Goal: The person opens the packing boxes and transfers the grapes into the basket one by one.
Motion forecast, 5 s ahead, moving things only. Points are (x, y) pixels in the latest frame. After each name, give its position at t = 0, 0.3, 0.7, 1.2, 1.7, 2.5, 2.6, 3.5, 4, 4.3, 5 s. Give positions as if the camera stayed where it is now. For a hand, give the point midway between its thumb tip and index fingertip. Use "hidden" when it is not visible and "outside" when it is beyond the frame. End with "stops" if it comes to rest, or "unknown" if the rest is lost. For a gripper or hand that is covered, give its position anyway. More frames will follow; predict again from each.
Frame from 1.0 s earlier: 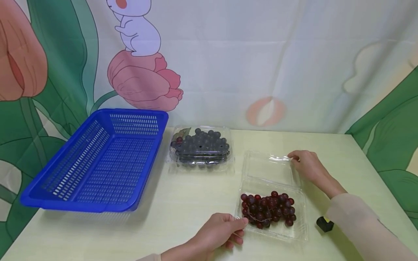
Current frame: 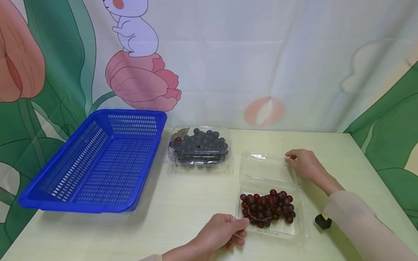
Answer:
left hand: (239, 216) (239, 215) (238, 216) (238, 215) (239, 216) (238, 216) (238, 216) (239, 216) (238, 215) (238, 216) (229, 203)
right hand: (272, 155) (275, 155) (278, 157) (280, 162) (281, 168) (285, 184) (286, 186) (286, 205) (286, 207) stops

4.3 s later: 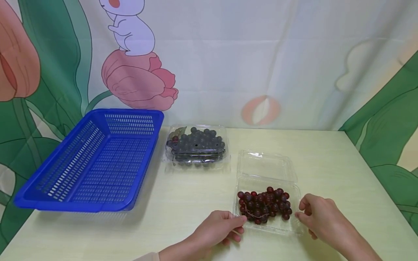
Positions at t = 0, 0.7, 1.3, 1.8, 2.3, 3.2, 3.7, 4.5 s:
left hand: (236, 213) (226, 201) (234, 200) (239, 199) (239, 199) (233, 195) stops

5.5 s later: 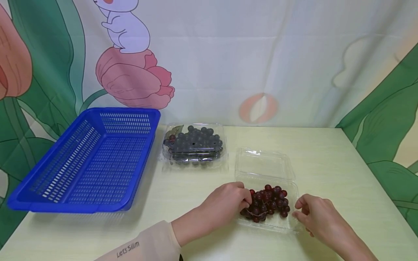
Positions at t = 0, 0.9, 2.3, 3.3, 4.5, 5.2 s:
bunch of red grapes: (263, 203) (266, 200) (262, 191) (263, 185) (250, 178) (232, 170)
left hand: (239, 197) (248, 182) (256, 167) (260, 160) (247, 150) (229, 144)

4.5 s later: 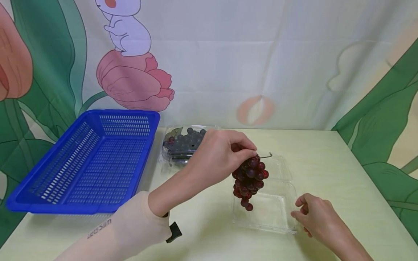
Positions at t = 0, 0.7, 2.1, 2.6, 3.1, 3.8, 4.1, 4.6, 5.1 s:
bunch of red grapes: (249, 179) (231, 171) (200, 159) (179, 154) (159, 149) (129, 139) (117, 136) (95, 134) (84, 136)
left hand: (246, 152) (228, 145) (195, 134) (176, 128) (153, 121) (119, 108) (105, 105) (83, 100) (77, 103)

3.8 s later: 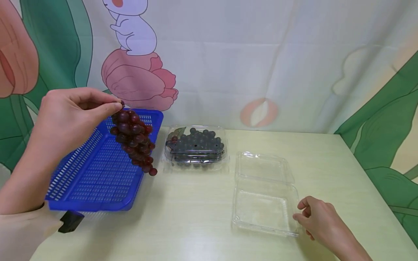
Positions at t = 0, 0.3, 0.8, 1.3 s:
bunch of red grapes: (133, 138) (121, 134) (100, 132) (88, 134)
left hand: (124, 106) (111, 103) (88, 97) (83, 100)

